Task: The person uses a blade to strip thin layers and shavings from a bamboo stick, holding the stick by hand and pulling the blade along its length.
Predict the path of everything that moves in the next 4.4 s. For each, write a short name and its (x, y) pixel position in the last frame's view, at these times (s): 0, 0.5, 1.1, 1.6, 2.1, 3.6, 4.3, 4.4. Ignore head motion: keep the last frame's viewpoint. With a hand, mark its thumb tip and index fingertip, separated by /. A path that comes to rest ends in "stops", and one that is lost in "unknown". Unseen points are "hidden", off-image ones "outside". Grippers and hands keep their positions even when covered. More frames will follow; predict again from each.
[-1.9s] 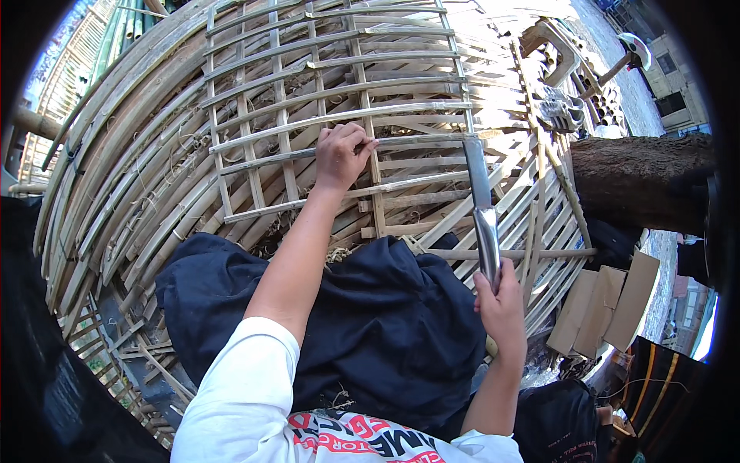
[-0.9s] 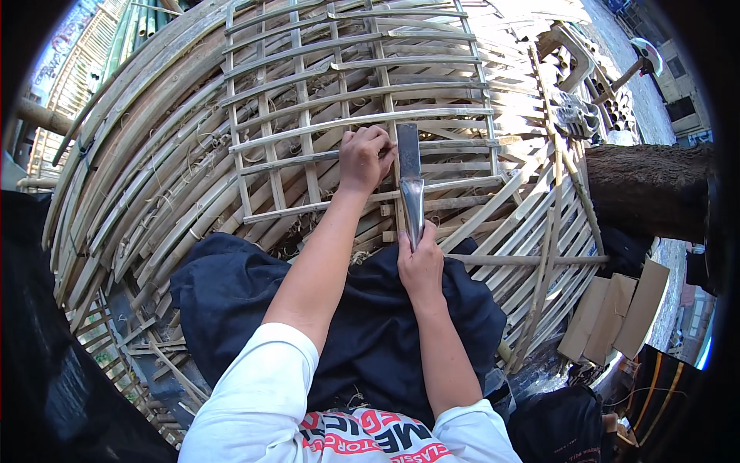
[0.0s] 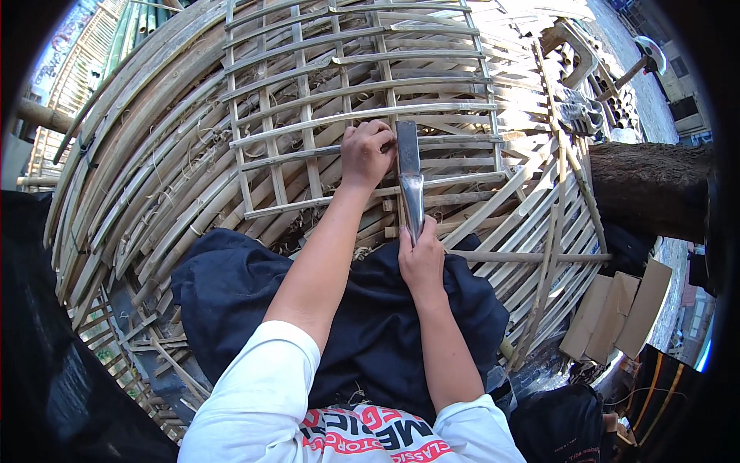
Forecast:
steel knife with metal handle: (412, 182) (412, 179) (409, 180) (408, 179) (409, 177) (418, 171) stops
left hand: (396, 144)/(392, 142) (393, 144)/(391, 142) (396, 143)/(392, 142) (395, 143)/(392, 142) (396, 143)/(392, 142) (377, 156)/(378, 131) (377, 162)/(372, 140) (379, 162)/(374, 139)

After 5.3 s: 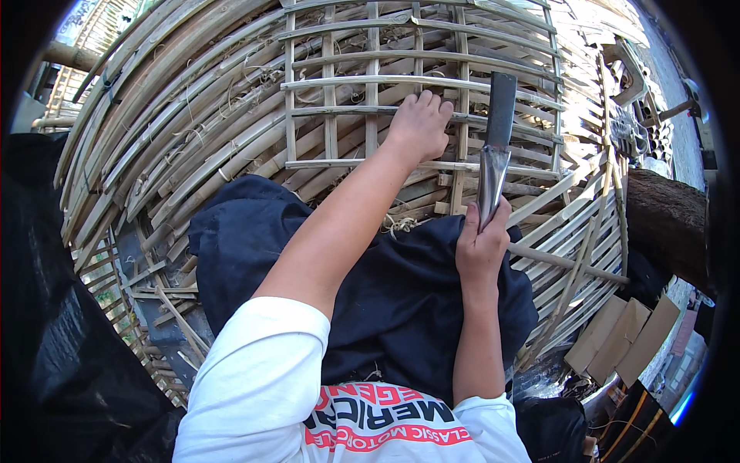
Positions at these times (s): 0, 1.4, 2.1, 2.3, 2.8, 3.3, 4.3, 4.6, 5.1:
steel knife with metal handle: (495, 152) (479, 157) (484, 155) (479, 162) (494, 155) (486, 163) (484, 161) (476, 168) (483, 161)
bamboo lattice panel: (425, 52) (418, 69) (416, 88) (416, 93) (421, 88) (424, 52) (415, 52) stops
left hand: (442, 133)/(440, 111) (445, 131)/(442, 109) (442, 126)/(441, 108) (442, 125)/(442, 108) (440, 127)/(442, 110) (430, 123)/(432, 97) (431, 149)/(407, 106) (430, 151)/(409, 108) (431, 146)/(410, 101)

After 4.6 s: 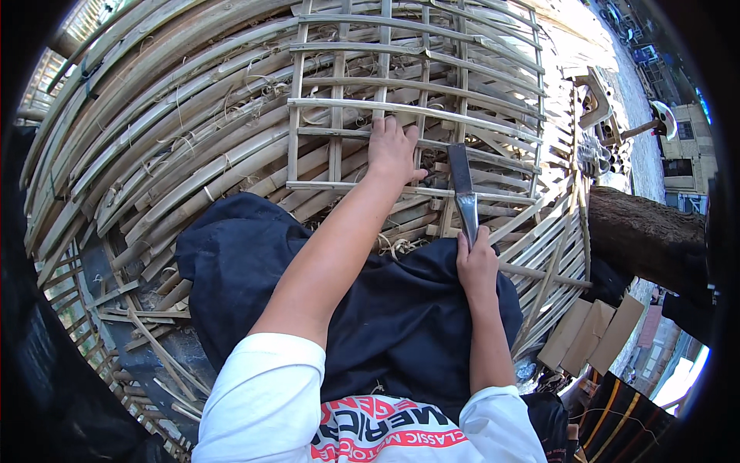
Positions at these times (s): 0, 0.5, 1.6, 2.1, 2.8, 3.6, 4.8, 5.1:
steel knife with metal handle: (465, 197) (471, 191) (472, 190) (487, 190) (507, 196) (514, 207) stops
bamboo lattice panel: (420, 81) (420, 83) (417, 121) (426, 119) (436, 104) (439, 75) stops
left hand: (421, 177)/(404, 135) (422, 173)/(406, 129) (422, 169)/(408, 127) (421, 172)/(406, 129) (416, 172)/(402, 127) (383, 160)/(368, 118) (441, 148)/(423, 141) (442, 146)/(423, 143)
right hand: (464, 232)/(476, 232) (467, 227)/(477, 226) (473, 226)/(481, 230) (470, 225)/(481, 225) (488, 231)/(486, 235) (507, 218)/(492, 223) (502, 215)/(489, 220) (500, 214)/(489, 219)

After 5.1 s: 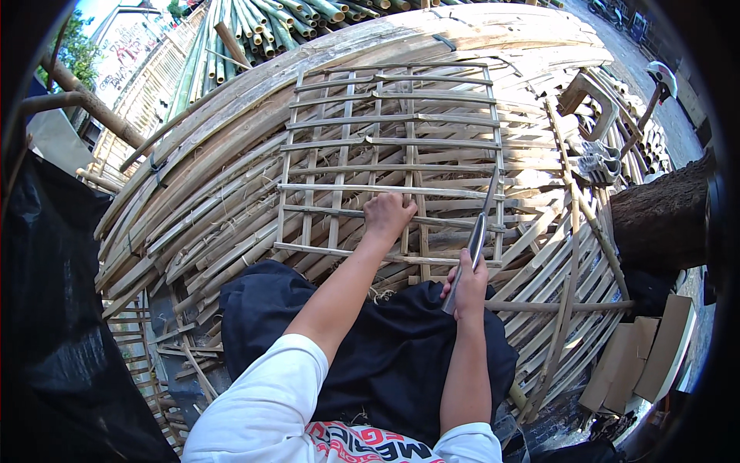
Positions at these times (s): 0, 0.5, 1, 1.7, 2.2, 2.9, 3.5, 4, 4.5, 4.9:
steel knife with metal handle: (476, 237) (479, 241) (475, 236) (468, 235) (467, 233) (468, 274) (457, 302) (440, 306) (382, 317) (370, 315)
bamboo lattice panel: (390, 150) (393, 152) (387, 150) (372, 154) (372, 159) (364, 174) stops
left hand: (413, 204)/(399, 206) (408, 202)/(394, 204) (410, 197)/(397, 200) (394, 202)/(383, 206) (393, 215)/(383, 212) (294, 378)/(283, 366) (259, 436)/(257, 433) (248, 417)/(237, 416) (379, 355)/(387, 342) (374, 358)/(376, 355)
right hand: (465, 248)/(461, 256) (460, 253)/(461, 258) (454, 248)/(459, 254) (448, 250)/(454, 257) (445, 249)/(451, 256) (439, 292)/(449, 294) (429, 321)/(441, 319) (413, 330)/(426, 325) (358, 363)/(378, 335) (380, 408)/(391, 386)

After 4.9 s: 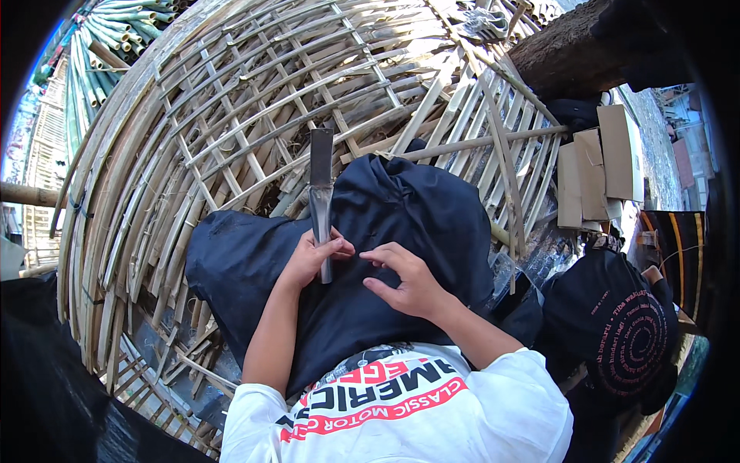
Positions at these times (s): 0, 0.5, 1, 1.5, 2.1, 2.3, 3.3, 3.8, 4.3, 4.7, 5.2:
steel knife with metal handle: (321, 201) (330, 198) (336, 202) (338, 200) (336, 199) (333, 202) (318, 207) (322, 206) (314, 206) (331, 243) (335, 234)
left hand: (345, 241)/(346, 239) (351, 236)/(340, 236) (354, 241)/(343, 241) (355, 239)/(343, 240) (355, 238)/(344, 238) (354, 239)/(342, 240) (345, 246)/(335, 245) (349, 242)/(339, 242) (345, 242)/(337, 242) (377, 279)/(367, 283) (373, 273)/(363, 275)
right hand: (376, 280)/(374, 251) (504, 273)/(506, 264) (490, 269)/(495, 268) (497, 269)/(501, 266) (503, 263)/(507, 255) (496, 269)/(498, 266) (514, 290)/(517, 287) (501, 279)/(502, 274) (494, 273)/(488, 273) (498, 271)/(480, 273) (489, 274)/(493, 271)

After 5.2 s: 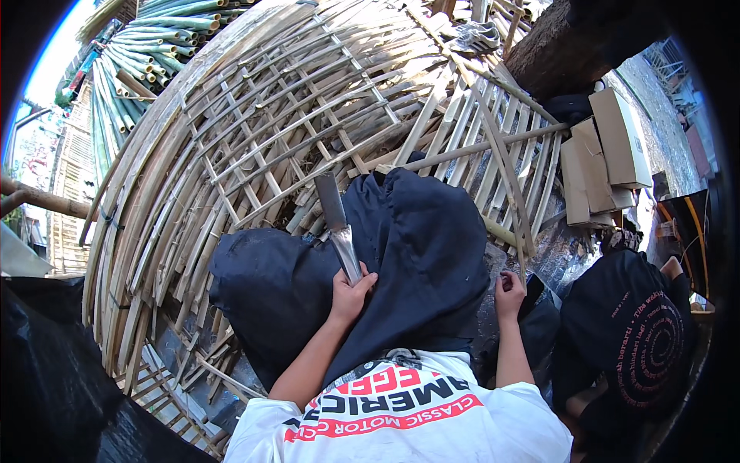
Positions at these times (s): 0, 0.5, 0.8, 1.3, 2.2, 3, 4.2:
left hand: (377, 275)/(368, 276) (370, 270)/(361, 270) (367, 268)/(359, 268) stops
right hand: (499, 278)/(503, 275) (486, 271)/(491, 274) (491, 271)/(495, 274) (490, 269)/(494, 272) (494, 273)/(496, 267) (496, 266)/(497, 263) (426, 212)/(427, 210)

